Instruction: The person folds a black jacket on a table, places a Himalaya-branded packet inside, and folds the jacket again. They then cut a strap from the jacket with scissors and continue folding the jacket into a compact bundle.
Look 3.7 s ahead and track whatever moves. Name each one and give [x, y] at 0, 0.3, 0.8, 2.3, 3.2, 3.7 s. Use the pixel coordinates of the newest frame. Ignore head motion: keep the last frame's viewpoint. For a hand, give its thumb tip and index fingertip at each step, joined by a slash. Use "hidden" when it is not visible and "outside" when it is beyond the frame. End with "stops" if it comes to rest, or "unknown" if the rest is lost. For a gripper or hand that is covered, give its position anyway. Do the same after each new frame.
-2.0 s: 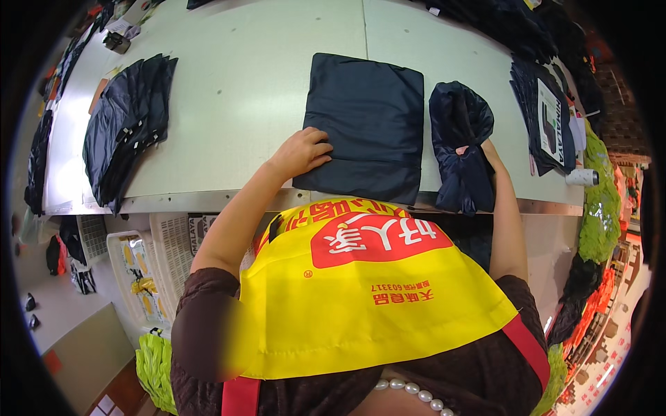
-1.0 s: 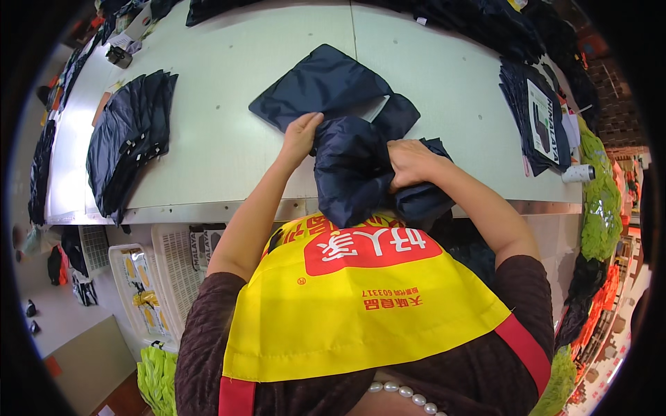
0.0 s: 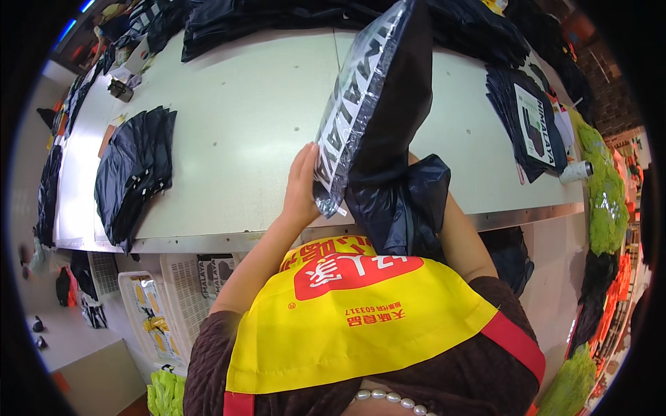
dark Himalaya-branded packaging bag: [377, 104] [402, 113] [388, 128] [352, 114] [358, 122] [357, 117]
folded dark jacket bundle: [399, 208] [409, 209] [382, 200] hidden hidden hidden
left hand: [330, 183]/[316, 148] [338, 208]/[346, 174] [331, 216]/[331, 185] [367, 196]/[355, 205] [308, 164]/[305, 171] [337, 131]/[331, 125]
right hand: [380, 172]/[375, 172] [388, 186]/[382, 181] [369, 160]/[372, 148] [354, 93]/[358, 85] [359, 152]/[365, 146] [351, 134]/[351, 136]

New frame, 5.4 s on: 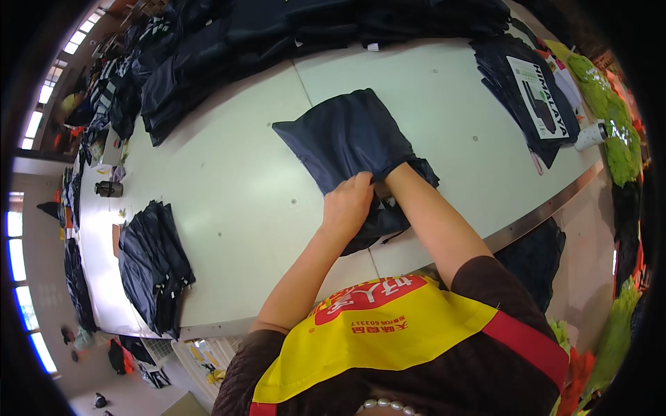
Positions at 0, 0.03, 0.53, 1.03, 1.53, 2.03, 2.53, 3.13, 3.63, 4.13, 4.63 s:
dark Himalaya-branded packaging bag: [354, 156] [352, 156] [328, 169] [335, 173] [329, 174] [323, 184] [317, 184] [303, 197] [301, 189] [302, 195] [297, 191]
left hand: [371, 185]/[366, 180] [367, 186]/[364, 180] [357, 178]/[355, 173] [316, 165]/[289, 142] [363, 190]/[350, 173] [338, 205]/[333, 196] [328, 218]/[324, 214] [325, 217]/[319, 212] [326, 204]/[325, 196] [328, 241]/[327, 229] [350, 242]/[346, 230]
right hand: [339, 134]/[335, 109] [334, 136]/[331, 112] [311, 181]/[306, 159] [315, 171]/[311, 147] [386, 202]/[383, 191] [364, 180]/[368, 174] [348, 217]/[348, 204] [379, 201]/[363, 185] [331, 192]/[340, 184] [359, 234]/[360, 232] [349, 212]/[337, 204]

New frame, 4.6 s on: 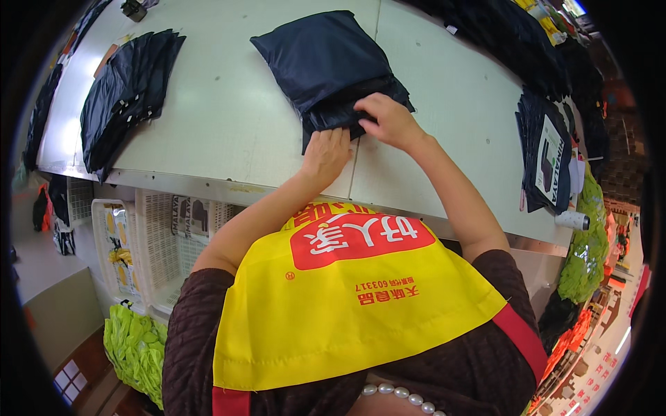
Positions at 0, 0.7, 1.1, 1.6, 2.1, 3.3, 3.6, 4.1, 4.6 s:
dark Himalaya-branded packaging bag: [331, 71] [323, 78] [323, 84] [308, 92] [313, 97] [311, 104] [300, 114] stops
left hand: [343, 147]/[347, 134] [312, 150]/[311, 147] [315, 157]/[310, 154] [353, 162]/[350, 153] [266, 152]/[258, 138] [307, 153]/[299, 145] [307, 156]/[298, 147] [305, 157]/[301, 153] [307, 156]/[301, 153]
right hand: [365, 115]/[359, 101] [349, 99]/[347, 102] [345, 128]/[341, 120] [313, 129]/[317, 120] [329, 148]/[337, 143] [339, 147]/[337, 133] [343, 137]/[345, 133] [376, 142]/[372, 141] [372, 142]/[379, 143]

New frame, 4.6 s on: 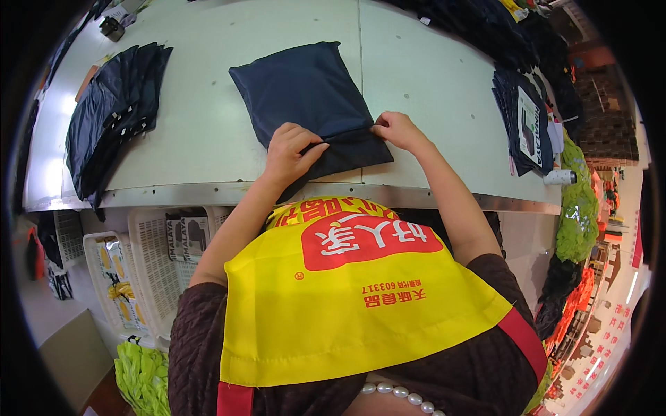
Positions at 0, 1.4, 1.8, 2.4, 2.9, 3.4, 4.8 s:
dark Himalaya-branded packaging bag: [307, 112] [307, 128] [331, 123] [312, 138] [304, 140] [310, 135] [172, 303]
left hand: [321, 145]/[315, 142] [278, 118]/[283, 120] [324, 123]/[306, 85] [310, 140]/[287, 109] [336, 157]/[308, 125] [268, 170]/[244, 172] [247, 305]/[246, 302]
right hand: [372, 129]/[378, 130] [342, 193]/[347, 134] [398, 132]/[389, 119] [329, 113]/[334, 87] [333, 112]/[341, 82] [369, 119]/[363, 126] [256, 243]/[260, 231]

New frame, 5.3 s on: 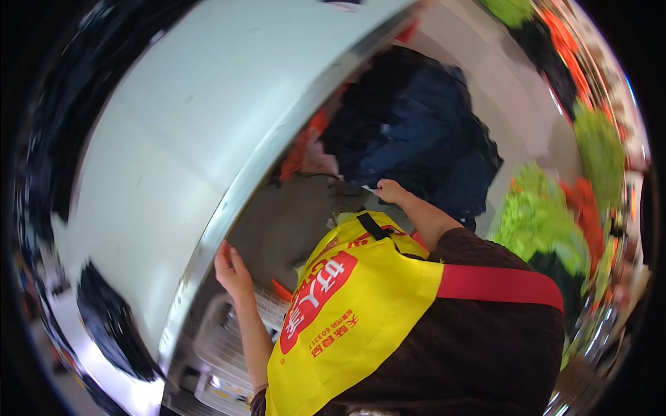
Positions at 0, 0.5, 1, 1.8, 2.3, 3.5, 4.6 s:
dark hooded jacket: [427, 140] [427, 140] [443, 154] [285, 282] [201, 280] [159, 231] [204, 158]
left hand: [236, 247]/[230, 239] [239, 141]/[235, 139] [233, 143]/[226, 141] [291, 238]/[291, 210] [202, 291]/[190, 284] [87, 320]/[81, 311] [166, 187]/[178, 193]
right hand: [376, 189]/[381, 185] [449, 165]/[463, 171] [478, 198]/[480, 195] [276, 396]/[253, 393] [248, 305]/[224, 269] outside [168, 120]/[164, 113]

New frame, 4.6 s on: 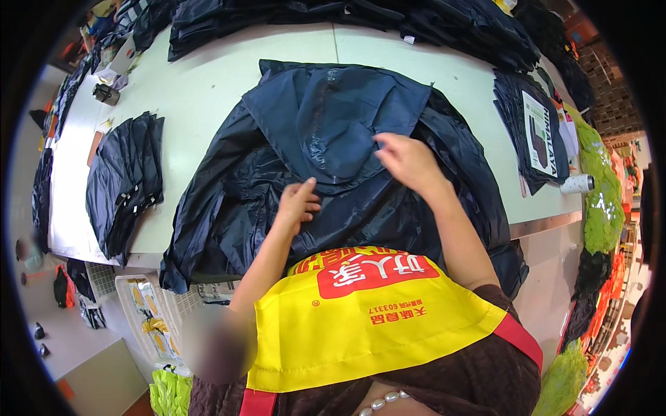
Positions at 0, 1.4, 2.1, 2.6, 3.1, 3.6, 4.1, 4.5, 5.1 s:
dark hooded jacket: [343, 177] [348, 176] [361, 175] [358, 166] [331, 163] [350, 161] [366, 181] [337, 158] [331, 150]
small thread scissors: [523, 187] [523, 187] [523, 187] [523, 187] [523, 187] [523, 187] [518, 161] [510, 133] [314, 68]
left hand: [309, 179]/[307, 187] [315, 181]/[314, 166] [358, 209]/[346, 205] [383, 195]/[386, 155] [362, 177]/[363, 161] [261, 116]/[257, 120] [229, 100]/[227, 104] [250, 88]/[252, 87] [293, 91]/[291, 86]
right hand: [382, 155]/[380, 141] [409, 152]/[417, 155] [426, 134]/[436, 122] [436, 126]/[438, 119] [353, 143]/[351, 124] [356, 144]/[353, 125] [521, 176]/[526, 172] [511, 140]/[505, 137] [322, 83]/[323, 87]

